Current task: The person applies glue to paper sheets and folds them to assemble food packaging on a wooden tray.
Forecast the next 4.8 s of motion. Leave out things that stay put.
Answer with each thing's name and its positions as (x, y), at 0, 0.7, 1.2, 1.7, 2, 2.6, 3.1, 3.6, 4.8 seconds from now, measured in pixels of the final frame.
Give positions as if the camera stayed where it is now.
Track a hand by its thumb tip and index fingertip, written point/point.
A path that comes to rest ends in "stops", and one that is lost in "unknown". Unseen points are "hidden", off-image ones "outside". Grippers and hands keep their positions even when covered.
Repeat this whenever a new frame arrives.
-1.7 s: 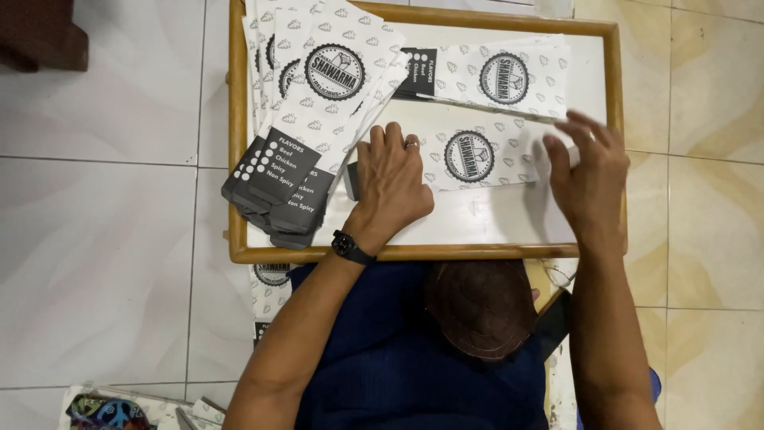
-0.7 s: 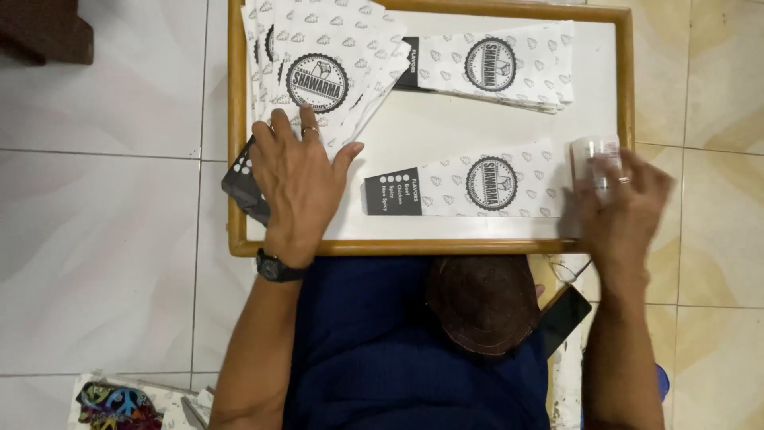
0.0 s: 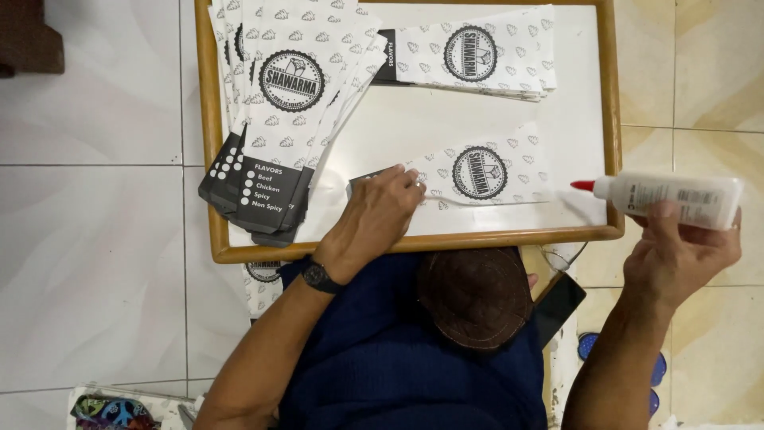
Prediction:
white glue bottle with red tip: (668, 197) (593, 204) (565, 205) (408, 210) (534, 176) (552, 165) stops
shawarma paper wrapper: (461, 177) (461, 174) (462, 173) (466, 162) (462, 171) (461, 175) (439, 170) (459, 182) (306, 89)
shawarma paper wrapper: (451, 54) (451, 54) (451, 54) (451, 54) (451, 54) (451, 54) (451, 54) (451, 54) (468, 98)
left hand: (405, 190)/(408, 201) (409, 163)/(402, 167) (407, 162)/(402, 163) (406, 156)/(400, 167) (420, 171)/(395, 195) (426, 201)/(420, 185) (394, 205)/(396, 183) (365, 205)/(397, 172) (311, 146)/(278, 109)
right hand: (664, 198)/(694, 199) (587, 207)/(612, 206) (567, 209)/(595, 203) (421, 217)/(440, 198) (560, 177)/(574, 167) (439, 235)/(447, 190) (505, 217)/(529, 183) (472, 192)/(500, 142) (513, 148)/(498, 121)

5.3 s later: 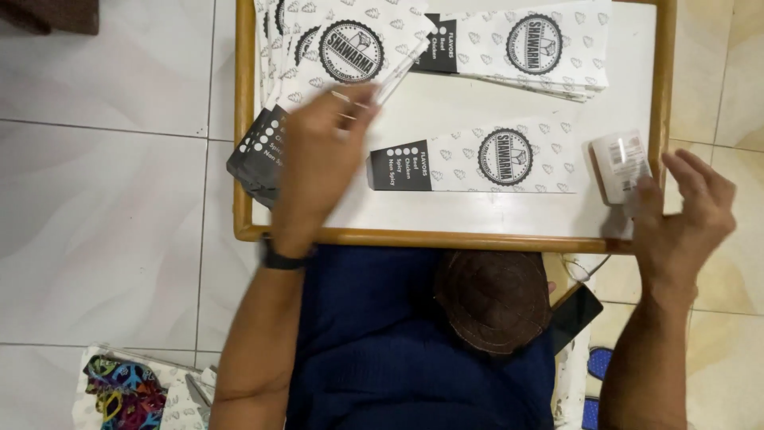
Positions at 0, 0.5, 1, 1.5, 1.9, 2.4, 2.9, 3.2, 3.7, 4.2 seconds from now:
white glue bottle with red tip: (622, 171) (622, 171) (622, 171) (636, 178) (722, 194) (661, 191) (651, 195) (547, 188) (444, 188) (590, 177)
shawarma paper wrapper: (483, 160) (483, 160) (483, 160) (485, 156) (488, 158) (488, 157) (488, 155) (489, 150) (486, 144) (484, 157)
left hand: (376, 110)/(378, 84) (371, 241)/(359, 223) (422, 246)/(400, 206) (439, 188)/(437, 165) (410, 158)/(423, 166) (434, 141)/(421, 152) (431, 139)/(420, 151) (430, 133)/(424, 147) (430, 130)/(421, 147) (438, 173)/(441, 172)
right hand: (650, 175)/(668, 154) (617, 205)/(612, 201) (650, 201)/(651, 196) (602, 192)/(635, 160) (685, 198)/(726, 199) (638, 197)/(682, 213) (639, 198)/(682, 225) (539, 194)/(581, 185) (444, 198)/(475, 183) (611, 165)/(628, 155)

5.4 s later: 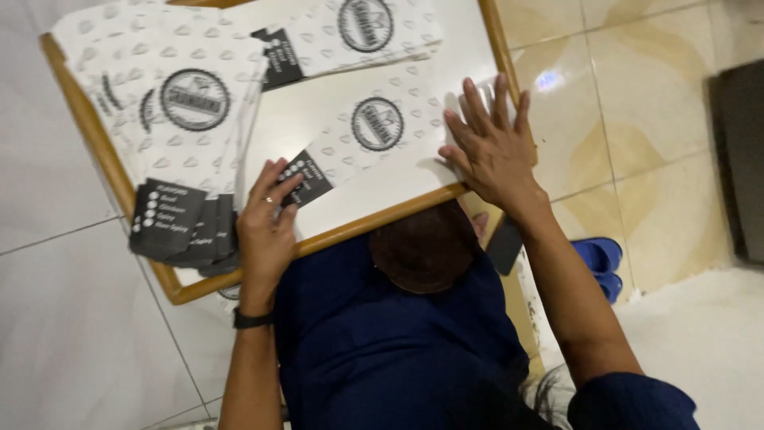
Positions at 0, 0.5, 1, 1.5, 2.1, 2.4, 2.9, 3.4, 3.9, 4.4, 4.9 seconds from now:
white glue bottle with red tip: hidden hidden (478, 118) (478, 118) (478, 118) (478, 118) (491, 116) (461, 142) (467, 141) (488, 134) (350, 177)
shawarma paper wrapper: (361, 135) (359, 176) (359, 151) (357, 148) (160, 122) (168, 124) (172, 128) stops
shawarma paper wrapper: (346, 31) (346, 31) (346, 31) (346, 31) (369, 75) (365, 153) (366, 154) (375, 146) (374, 144) (370, 142) (366, 132)
left hand: (293, 206)/(303, 176) (325, 206)/(304, 169) (334, 183)/(298, 154) (304, 202)/(298, 163) (117, 229)/(88, 183) (229, 192)/(174, 168) (339, 191)/(327, 178) (326, 152)/(321, 156) (320, 149)/(320, 153) stops
right hand: (435, 148)/(447, 112) (418, 154)/(439, 113) (374, 176)/(377, 167) (445, 123)/(424, 117) (391, 98)/(378, 90) (386, 183)/(382, 160) (488, 118)/(500, 107) (464, 147)/(490, 131) (469, 142)/(498, 125) (490, 135)/(520, 119) (362, 181)/(376, 155)

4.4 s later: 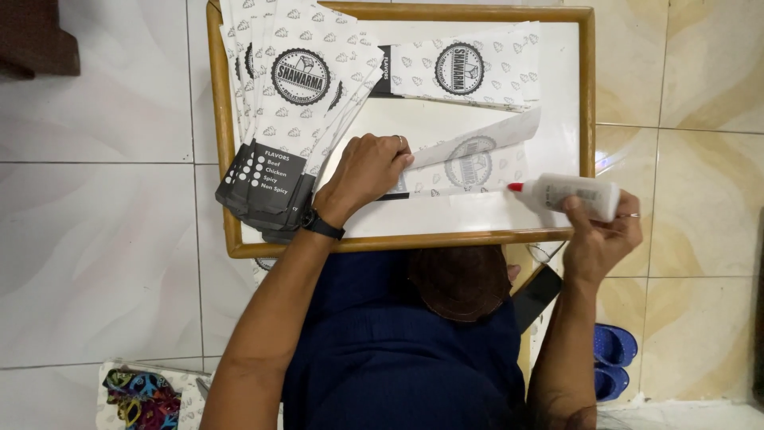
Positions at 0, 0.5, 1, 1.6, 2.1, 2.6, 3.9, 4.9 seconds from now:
white glue bottle with red tip: (573, 196) (439, 192) (488, 176) (556, 170) (556, 170) (556, 170) (559, 171) (573, 200)
shawarma paper wrapper: (452, 166) (452, 157) (447, 161) (451, 165) (449, 163) (449, 166) (289, 107) (289, 107)
shawarma paper wrapper: (442, 69) (442, 69) (442, 69) (442, 69) (442, 69) (442, 69) (446, 187) (451, 176)
left hand: (406, 156)/(405, 160) (407, 156)/(404, 162) (417, 156)/(408, 170) (425, 192)/(414, 178) (395, 194)/(405, 181) (367, 185)/(389, 163) (417, 222)/(411, 192) (418, 172)/(403, 182)
right hand: (569, 197)/(602, 192) (439, 199)/(461, 180) (498, 178)/(524, 165) (458, 192)/(464, 181) (504, 210)/(528, 170) (508, 208)/(529, 170) (563, 181)/(590, 153) (562, 203)/(591, 208)

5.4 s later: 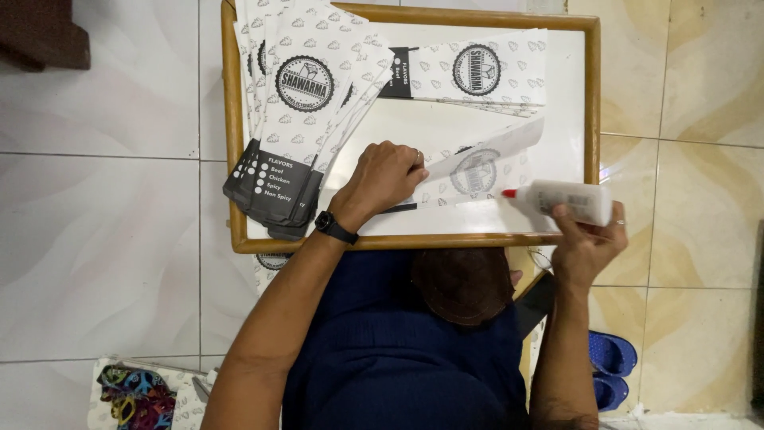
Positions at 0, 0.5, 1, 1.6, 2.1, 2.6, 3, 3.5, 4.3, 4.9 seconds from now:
white glue bottle with red tip: (566, 201) (538, 203) (424, 209) (466, 240) (477, 231) (574, 201) (565, 193) (553, 182) (627, 175) (572, 167)
shawarma paper wrapper: (457, 176) (456, 176) (457, 171) (454, 175) (452, 174) (449, 171) (396, 104) (308, 105) stops
shawarma paper wrapper: (458, 70) (458, 70) (458, 70) (458, 70) (458, 70) (458, 70) (458, 70) (453, 149) (441, 153) (445, 155)
stack of shawarma paper wrappers: (458, 78) (458, 78) (458, 78) (458, 78) (458, 78) (458, 78) (458, 78) (456, 121) (441, 129) (441, 129)
left hand: (422, 171)/(417, 178) (422, 171)/(417, 176) (423, 170)/(418, 174) (423, 204)/(418, 193) (421, 205)/(416, 182) (417, 208)/(391, 166) (306, 149)/(310, 119) (358, 169)/(330, 138) (416, 188)/(408, 180) (405, 160)/(402, 158)
right hand: (556, 202)/(590, 201) (526, 206)/(564, 196) (419, 221)/(441, 202) (479, 222)/(457, 197) (499, 213)/(474, 190) (586, 184)/(585, 186) (520, 122)/(521, 94) (472, 176)/(460, 164) (619, 179)/(635, 168) (560, 170)/(595, 163)

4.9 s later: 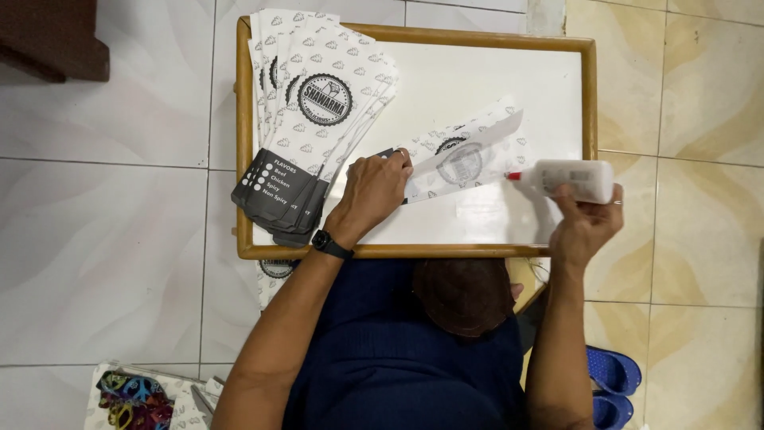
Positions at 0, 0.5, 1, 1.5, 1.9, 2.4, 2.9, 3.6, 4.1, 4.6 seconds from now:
white glue bottle with red tip: (569, 180) (571, 181) (581, 178) (478, 189) (409, 201) (486, 203) (503, 208) (574, 195) stops
left hand: (407, 171)/(403, 170) (407, 167)/(405, 172) (408, 168)/(401, 173) (405, 161)/(401, 168) (405, 163)/(402, 167) (408, 204)/(412, 200) (411, 204)/(411, 202) (412, 224)/(413, 203) (405, 243)/(399, 209) (384, 233)/(372, 210)
right hand: (558, 183)/(591, 177) (559, 184)/(594, 175) (573, 182)/(599, 182) (473, 197)/(497, 184) (403, 209)/(419, 192) (503, 196)/(497, 172) (519, 193)/(514, 188) (443, 228)/(448, 184) (495, 201)/(514, 161) (459, 225)/(461, 187)

